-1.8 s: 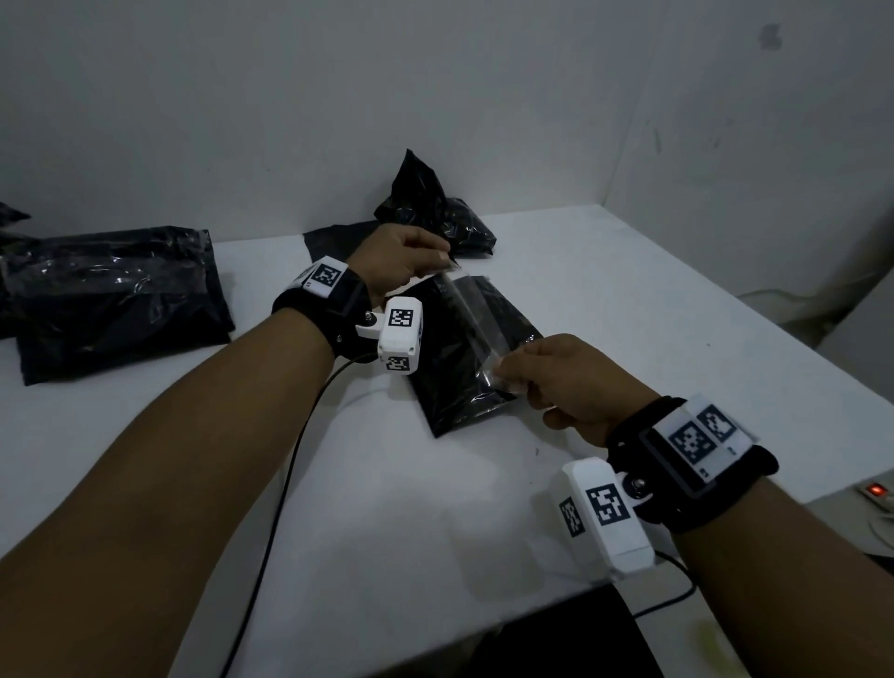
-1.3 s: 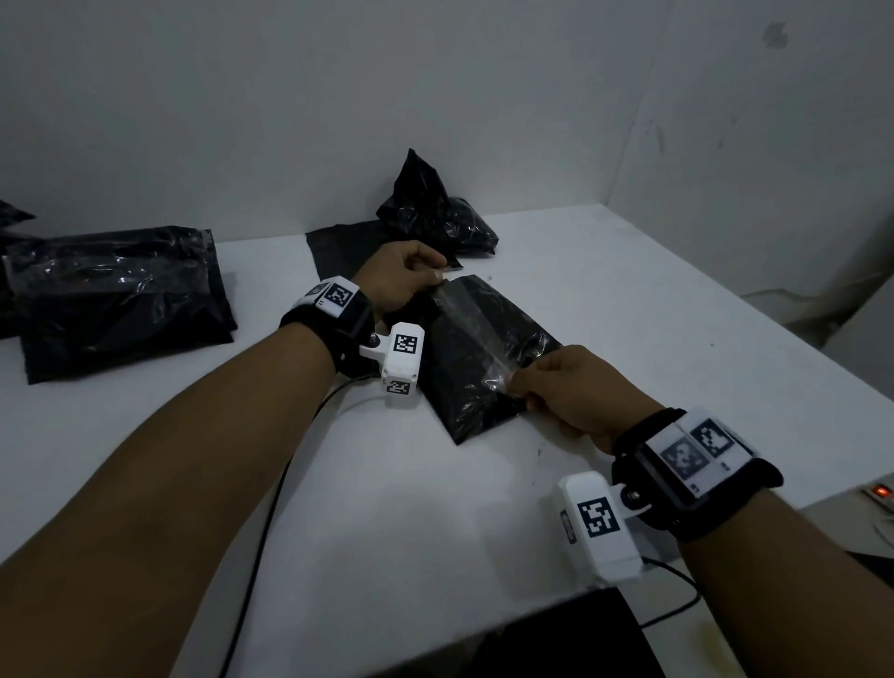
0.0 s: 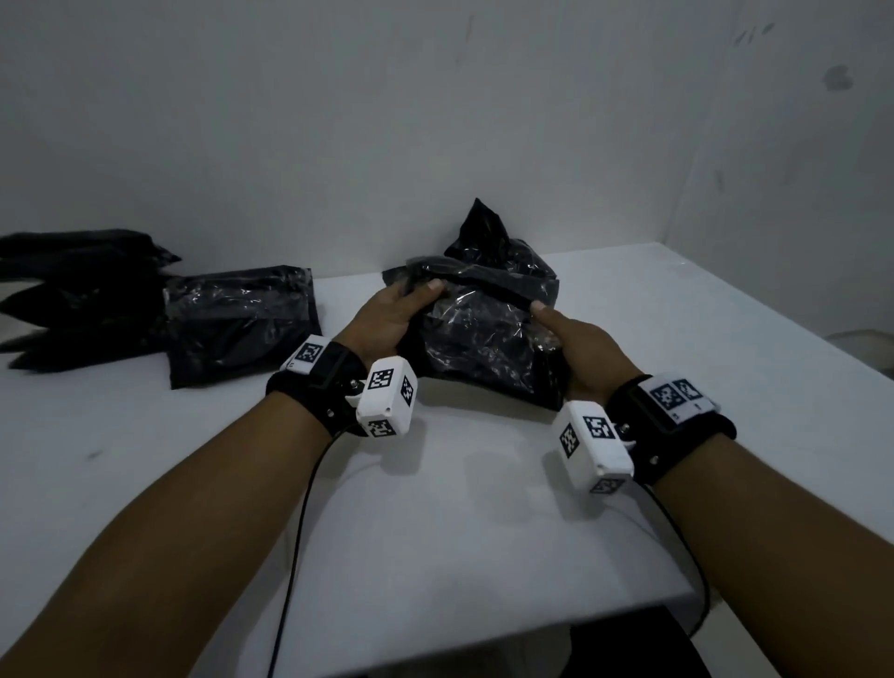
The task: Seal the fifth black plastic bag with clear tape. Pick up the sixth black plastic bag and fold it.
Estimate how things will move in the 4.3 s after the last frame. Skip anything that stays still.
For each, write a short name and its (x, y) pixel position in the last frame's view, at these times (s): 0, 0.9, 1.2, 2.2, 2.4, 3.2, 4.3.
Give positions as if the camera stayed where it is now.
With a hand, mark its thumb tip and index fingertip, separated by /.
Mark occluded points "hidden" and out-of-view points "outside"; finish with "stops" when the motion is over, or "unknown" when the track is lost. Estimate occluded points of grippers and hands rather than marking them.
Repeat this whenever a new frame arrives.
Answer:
glossy black plastic bag: (482, 333) (429, 338) (427, 328) (369, 370) (366, 372) (211, 362) (97, 336)
strip of clear tape: (482, 308) (423, 313) (427, 306) (397, 335) (392, 334) (290, 324) (193, 304)
left hand: (442, 286)/(454, 289) (361, 300)/(393, 309) (324, 293)/(317, 290) (349, 313)/(356, 336) (355, 324)/(359, 324) (219, 299)/(250, 336) (194, 440)/(136, 387)
right hand: (528, 307)/(516, 330) (481, 287)/(472, 307) (491, 285)/(478, 296) (444, 306)/(445, 338) (426, 322)/(431, 321) (359, 321)/(355, 330) (247, 307)/(263, 285)

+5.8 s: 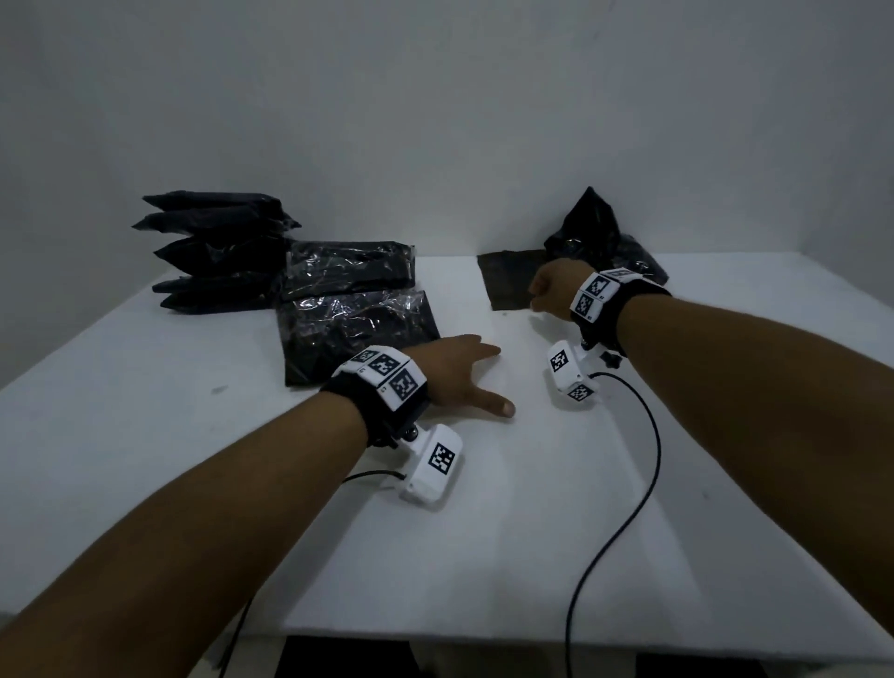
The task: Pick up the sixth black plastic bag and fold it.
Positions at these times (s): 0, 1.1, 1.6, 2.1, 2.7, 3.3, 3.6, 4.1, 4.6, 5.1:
flat black plastic bag: (517, 278) (529, 254) (531, 285) (536, 272) (540, 276) (519, 232) (502, 234) (490, 259) (510, 226) (510, 249)
left hand: (509, 408)/(493, 346) (488, 260)/(440, 252) (491, 260)/(497, 255) (482, 311)/(484, 306) (464, 283)/(476, 300) (449, 292)/(455, 280) (448, 196)/(399, 135) (472, 170)/(476, 183) (443, 160)/(405, 117) (452, 242)/(463, 242)
right hand: (533, 304)/(534, 293) (585, 197)/(570, 209) (561, 160)/(563, 164) (530, 152)/(531, 158) (569, 137)/(570, 153) (563, 270)/(560, 262) (562, 263)/(571, 253) (557, 281)/(576, 280) (567, 273)/(581, 275) (580, 257)/(570, 256)

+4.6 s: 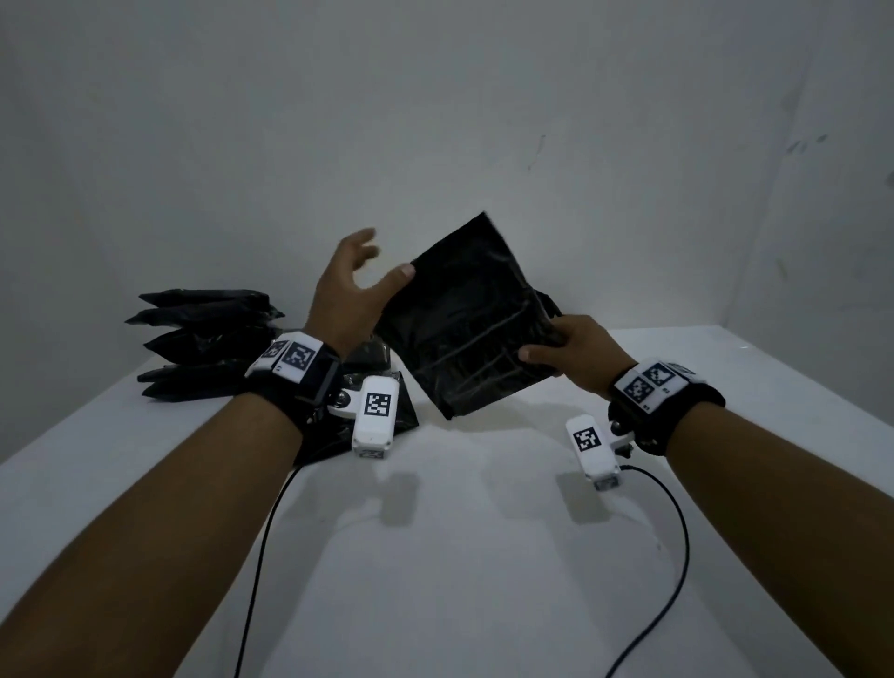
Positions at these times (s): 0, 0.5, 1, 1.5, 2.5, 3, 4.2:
flat black plastic bag: (467, 319) (467, 339) (490, 374) (481, 408) (482, 414) (487, 411) (515, 423)
left hand: (411, 268)/(379, 234) (420, 330)/(430, 330) (437, 362)/(446, 345) (427, 362)/(445, 341) (428, 360)/(443, 365) (426, 373)/(437, 370) (456, 378)/(466, 329)
right hand: (520, 353)/(532, 354) (528, 339)/(520, 339) (543, 325)/(533, 315) (539, 361)/(531, 351) (543, 393)/(537, 363) (551, 372)/(547, 351) (556, 347)/(553, 327)

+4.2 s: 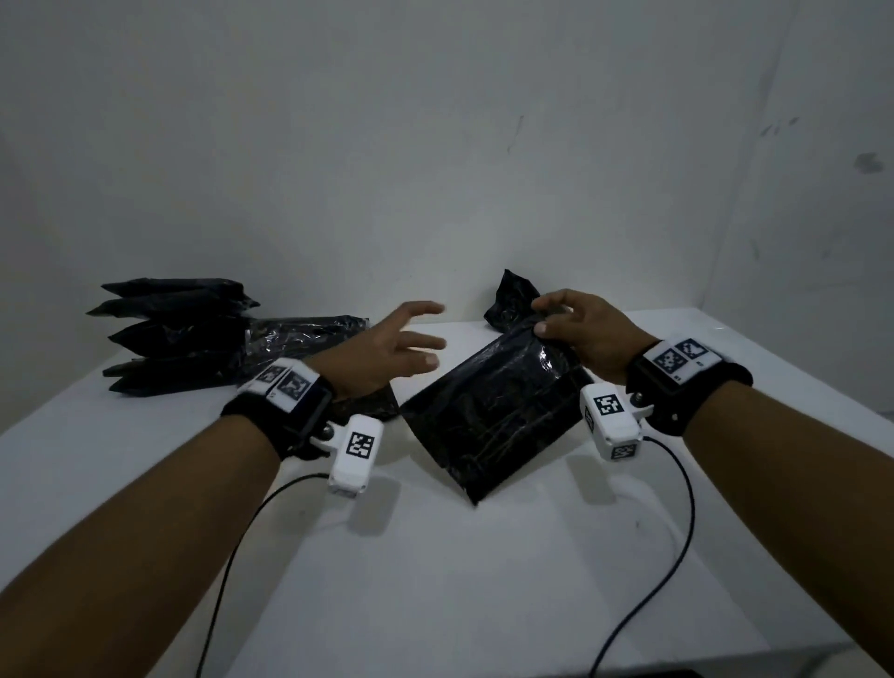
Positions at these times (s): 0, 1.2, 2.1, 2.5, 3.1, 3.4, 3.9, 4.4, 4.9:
flat black plastic bag: (496, 408) (644, 360) (689, 358) (693, 356) (693, 355) (687, 357) (649, 352) (582, 413) (554, 434)
strip of clear tape: hidden hidden hidden hidden hidden hidden hidden (656, 319) (566, 335)
left hand: (436, 364)/(444, 314) (620, 372)/(625, 324) (668, 362)/(667, 333) (672, 359)/(668, 332) (670, 358)/(670, 332) (662, 363)/(661, 332) (628, 362)/(625, 324) (564, 417)/(562, 371) (542, 433)/(533, 395)
right hand: (536, 331)/(532, 311) (659, 376)/(652, 362) (751, 360)/(757, 358) unknown

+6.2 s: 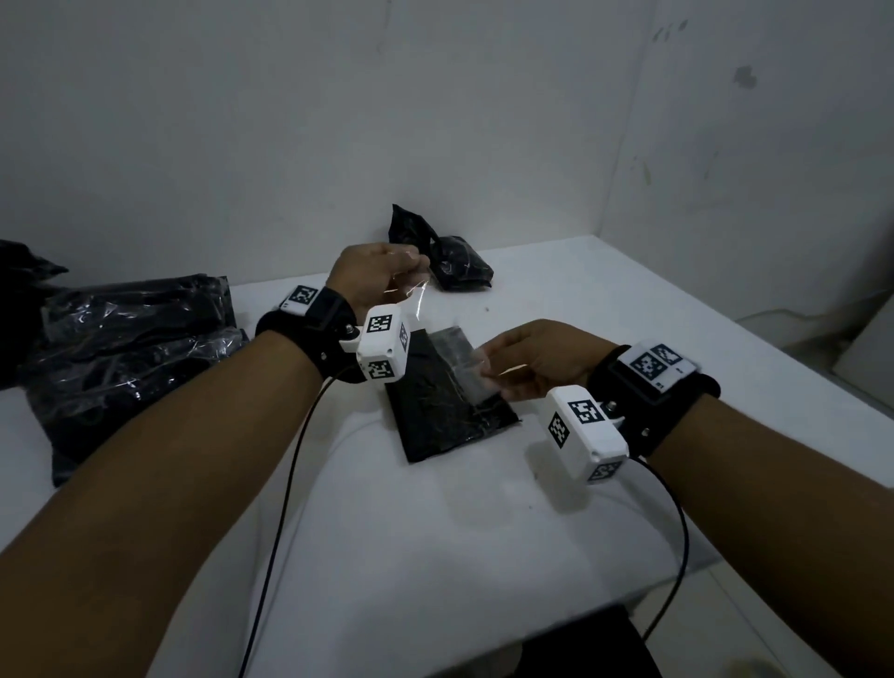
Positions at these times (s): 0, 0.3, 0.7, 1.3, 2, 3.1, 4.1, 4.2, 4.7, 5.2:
flat black plastic bag: (446, 396) (446, 396) (446, 396) (447, 393) (449, 410) (399, 310) (388, 304) (386, 302) (377, 291) (377, 288)
strip of clear tape: (450, 347) (450, 359) (455, 368) (456, 379) (454, 389) (408, 290) (396, 280) (395, 279) (400, 267) (403, 267)
left hand: (415, 260)/(419, 260) (419, 271)/(428, 278) (415, 300)/(425, 306) (422, 329)/(424, 319) (436, 341)/(431, 335) (361, 293)/(364, 287) (292, 286)/(286, 279) (284, 283)/(291, 273) (302, 291)/(289, 277) (310, 280)/(326, 278)
right hand: (487, 370)/(476, 364) (489, 383)/(485, 376) (498, 408)/(505, 394) (489, 421)/(504, 411) (476, 387)/(514, 386) (451, 273)/(453, 289) (475, 261)/(462, 276) (474, 260)/(464, 271) (478, 253)/(465, 266) (496, 234)/(457, 246)

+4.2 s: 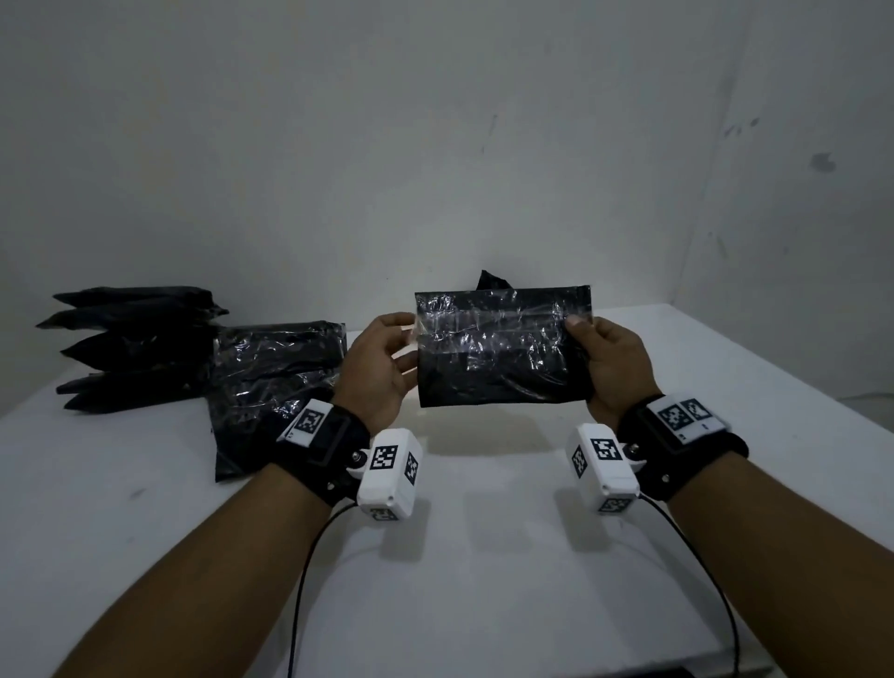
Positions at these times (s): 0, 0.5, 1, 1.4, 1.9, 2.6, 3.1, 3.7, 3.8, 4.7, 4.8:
flat black plastic bag: (504, 347) (507, 337) (510, 334) (509, 336) (518, 349) (417, 363) (445, 369) stops
crumpled black plastic bag: (492, 281) (492, 281) (492, 281) (492, 281) (492, 281) (492, 281) (492, 281) (516, 302) (522, 297) (556, 373) (562, 378)
strip of clear tape: (497, 331) (503, 321) (505, 322) (504, 324) (515, 333) (418, 354) (418, 361) (418, 361) (418, 361) hidden hidden
left hand: (406, 329)/(414, 322) (420, 337)/(413, 325) (428, 328)/(441, 327) (427, 322)/(442, 321) (431, 356)/(447, 364) (437, 504)/(409, 419) (473, 450)/(456, 408) (506, 457)/(490, 407) (506, 456)/(490, 405) (496, 314)/(494, 313) (502, 311)/(502, 312)
right hand: (566, 319)/(556, 328) (570, 314)/(559, 324) (587, 299)/(552, 307) (588, 299)/(554, 315) (551, 352)/(552, 361) (449, 360)/(442, 349) (510, 346)/(523, 342) (513, 339)/(522, 315) (522, 334)/(533, 324) (559, 388)/(553, 390) (554, 392)/(550, 392)

